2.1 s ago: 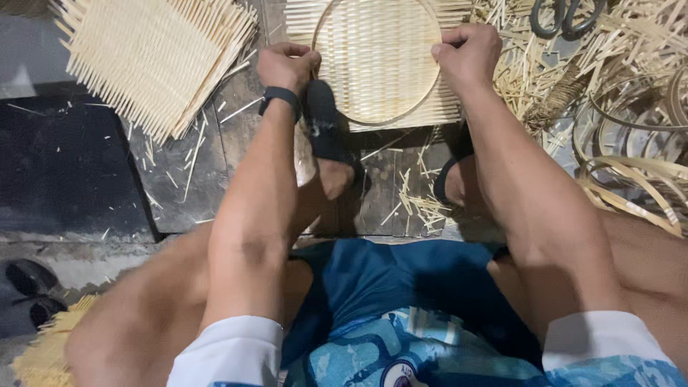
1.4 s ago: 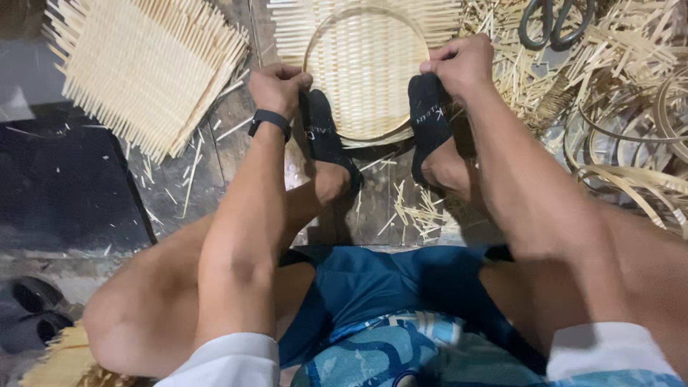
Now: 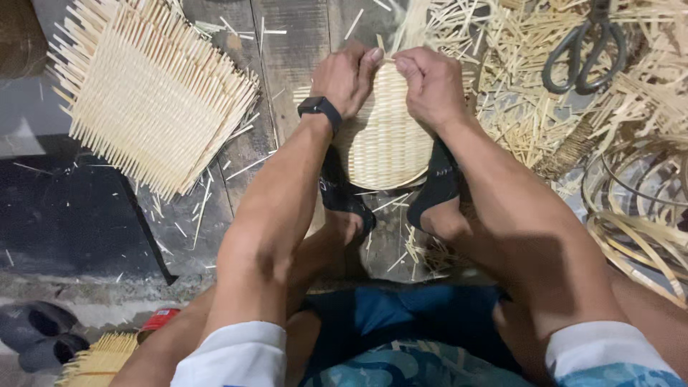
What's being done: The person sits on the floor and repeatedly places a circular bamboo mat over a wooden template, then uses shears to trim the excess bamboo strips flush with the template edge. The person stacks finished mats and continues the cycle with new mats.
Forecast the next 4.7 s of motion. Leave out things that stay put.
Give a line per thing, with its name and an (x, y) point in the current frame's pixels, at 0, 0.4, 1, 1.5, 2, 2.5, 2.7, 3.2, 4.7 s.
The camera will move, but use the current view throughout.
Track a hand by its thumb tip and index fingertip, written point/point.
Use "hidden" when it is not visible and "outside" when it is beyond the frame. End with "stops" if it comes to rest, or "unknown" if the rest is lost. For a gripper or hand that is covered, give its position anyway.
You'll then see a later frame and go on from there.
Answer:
woven bamboo mat: (387, 121) (388, 124) (390, 122) (389, 118) (371, 123) (414, 102) (397, 100) (388, 111) (405, 115)
thin bamboo hoop: (387, 124) (388, 125) (390, 123) (388, 120) (371, 124) (414, 101) hidden hidden hidden
round wooden template with handle: hidden hidden hidden hidden hidden (411, 116) (401, 95) (388, 109) (407, 109)
large metal shears: (589, 43) (589, 43) (589, 43) (589, 43) (589, 43) (589, 43) (589, 43) (584, 21) (504, 142)
left hand: (376, 50)/(366, 64) (377, 46)/(366, 67) (379, 47)/(366, 69) (370, 37)/(347, 22) (323, 86)/(324, 89) (397, 98)/(391, 59) (378, 138)/(399, 117) (412, 127)/(361, 79) (428, 133)/(376, 79)
right hand: (402, 60)/(398, 60) (405, 62)/(422, 58) (406, 46)/(411, 81) (376, 34)/(373, 36) (332, 69)/(353, 63) outside (598, 111)/(601, 106) (547, 71)/(587, 42) (485, 149)/(511, 137)

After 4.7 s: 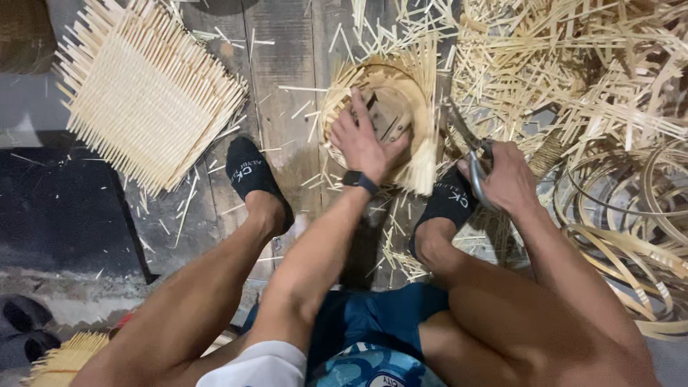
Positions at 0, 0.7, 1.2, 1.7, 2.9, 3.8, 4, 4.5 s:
round wooden template with handle: (384, 118) (396, 127) (392, 134) (395, 130) (388, 127) (382, 132) (385, 128) (387, 129)
large metal shears: (475, 153) (478, 119) (472, 106) (460, 101) (446, 98) (452, 109) stops
left hand: (404, 142)/(354, 89) (408, 153)/(380, 91) (385, 165)/(391, 94) (407, 151)/(369, 100) (407, 146)/(354, 101) (395, 166)/(381, 97) (402, 157)/(378, 99) (386, 167)/(395, 104)
right hand: (458, 159)/(483, 149) (472, 132)/(490, 126) (464, 116)/(493, 108) (466, 116)/(496, 97) (463, 114)/(482, 103) (461, 121)/(476, 107) (456, 118)/(482, 95) (463, 116)/(484, 105)

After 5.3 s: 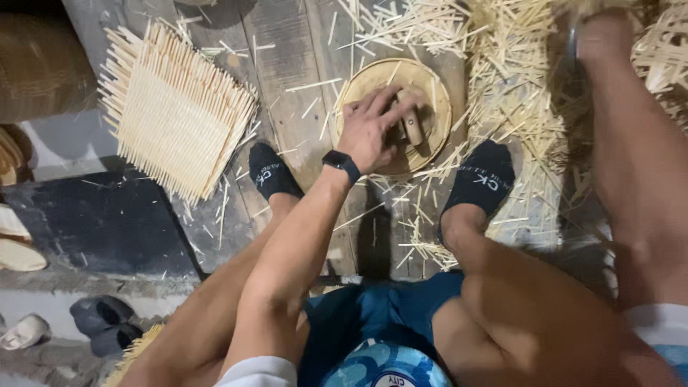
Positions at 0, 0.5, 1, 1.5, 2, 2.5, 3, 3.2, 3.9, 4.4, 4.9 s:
woven bamboo mat: (393, 116) (405, 128) (409, 129) (403, 129) (399, 119) (393, 118) (410, 96) (388, 88) (357, 57) outside outside
thin bamboo hoop: hidden (404, 129) (407, 129) (403, 129) (399, 119) (394, 116) (410, 94) (388, 87) (360, 57) outside outside
round wooden template with handle: (398, 116) (401, 134) (404, 133) (401, 130) (396, 116) (395, 108) (426, 100) (437, 109) (496, 105) (498, 123) (484, 118)
large metal shears: (572, 45) (567, 29) stops
left hand: (392, 148)/(413, 98) (408, 73)/(401, 70) (417, 68)/(408, 62) (357, 120)/(350, 119) (371, 153)/(376, 146) (369, 145)/(366, 138) (372, 97)/(378, 87) (329, 73)/(345, 76) (375, 138)/(383, 109) outside outside
right hand: (539, 27)/(583, 19) (450, 114)/(457, 106) (452, 109)/(467, 107) (449, 131)/(460, 130) (449, 133)/(448, 136) (447, 124)/(458, 118) (424, 119)/(437, 91) (459, 118)/(449, 86) (523, 122)/(505, 87) (526, 134)/(510, 107) (514, 130)/(497, 105)

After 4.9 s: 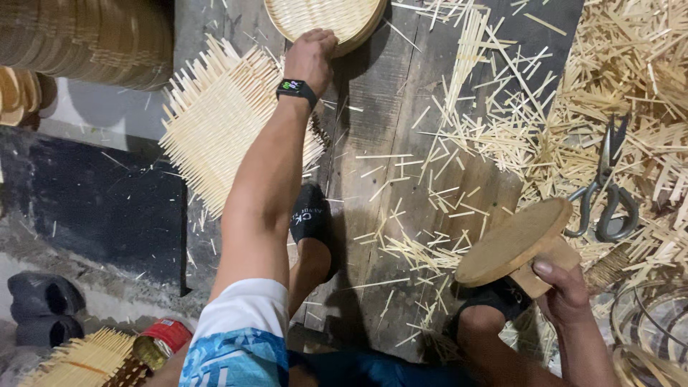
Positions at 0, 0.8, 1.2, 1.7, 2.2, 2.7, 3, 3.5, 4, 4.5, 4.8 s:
woven bamboo mat: (323, 9) (331, 26) (331, 26) (331, 26) (331, 26) (331, 26) (331, 26) (331, 26) hidden hidden hidden
round wooden template with handle: (516, 244) (452, 193) (452, 192) (452, 192) hidden hidden hidden hidden hidden hidden hidden
woven bamboo mat: (234, 127) (234, 127) (238, 121) (408, 154) (449, 211) (441, 221) (461, 231) stops
thin bamboo hoop: hidden hidden hidden hidden hidden hidden outside outside (543, 365) (504, 273) (490, 255)
left hand: (323, 48)/(335, 28) (328, 155)/(321, 132) (260, 165)/(253, 166) (394, 229)/(403, 211) (382, 194)/(370, 174) (358, 195)/(337, 168) (357, 170)/(327, 139) (637, 312)/(643, 292) (502, 215)/(480, 267) (452, 183)/(448, 210) (427, 161)/(411, 194)
right hand: (544, 267)/(529, 237) (490, 217)/(482, 213) (509, 230)/(493, 233) (583, 225)/(526, 215) (499, 221)/(502, 211) (670, 299)/outside outside outside (508, 277)/(523, 272) (650, 250)/(596, 252) (621, 235)/(566, 241)

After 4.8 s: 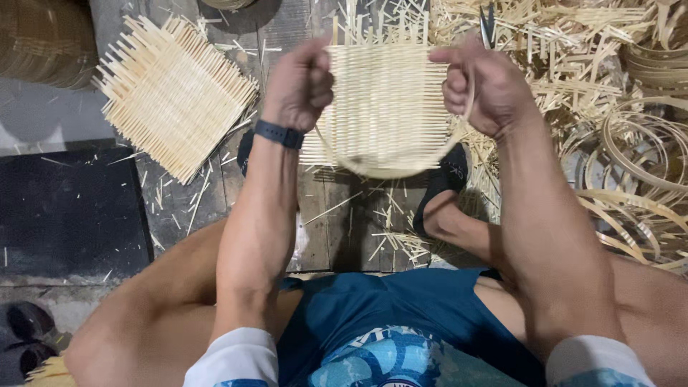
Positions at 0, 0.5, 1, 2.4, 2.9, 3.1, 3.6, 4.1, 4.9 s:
woven bamboo mat: (378, 106) (378, 106) (378, 106) (381, 103) (383, 105) (382, 104) (379, 106) (377, 111) (365, 111)
thin bamboo hoop: (393, 102) (375, 83) (374, 112) (386, 116) (389, 119) (384, 119) (380, 123) (377, 125) (368, 124)
left hand: (320, 34)/(316, 65) (305, 68)/(309, 76) (321, 115)/(314, 112) (374, 69)/(364, 72) (374, 69)/(373, 65) (375, 66)/(374, 60) (370, 65)/(364, 80) (371, 68)/(364, 84) (327, 94)/(321, 101)
right hand: (470, 43)/(444, 72) (433, 87)/(436, 79) (426, 109)/(427, 103) (353, 176)/(361, 129) (354, 167)/(354, 141) (353, 168)/(355, 140) (391, 73)/(389, 82) (403, 69)/(403, 91) (338, 65)/(350, 63)

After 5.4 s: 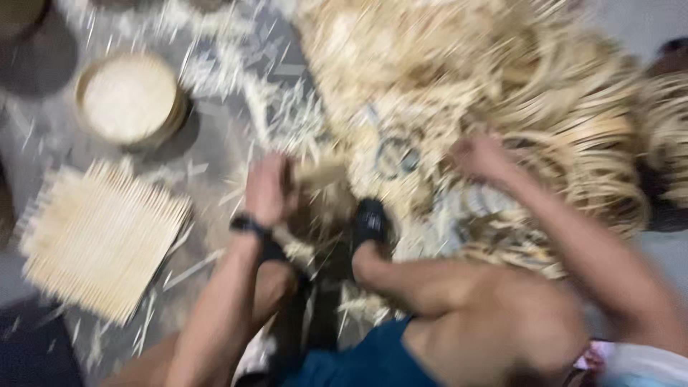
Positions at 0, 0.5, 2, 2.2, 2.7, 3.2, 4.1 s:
round wooden template with handle: (314, 188) (292, 207) (301, 190) (307, 191) stops
large metal shears: (390, 145) (384, 146) (365, 184) (361, 180) (362, 170) (359, 168) (344, 169)
woven bamboo mat: (312, 177) (292, 207) (302, 193) (306, 195) (306, 198) stops
left hand: (299, 188)/(292, 169) (305, 226)/(269, 204) (327, 212)/(293, 169) (331, 213)/(301, 170) (322, 216)/(309, 174) (321, 210)/(292, 172) (329, 209)/(315, 180)
right hand: (446, 160)/(451, 158) (387, 175)/(404, 158) (364, 196)/(383, 183) (373, 191)/(385, 181) (369, 174)/(377, 169) (362, 175)/(375, 163) (358, 176)/(371, 162)

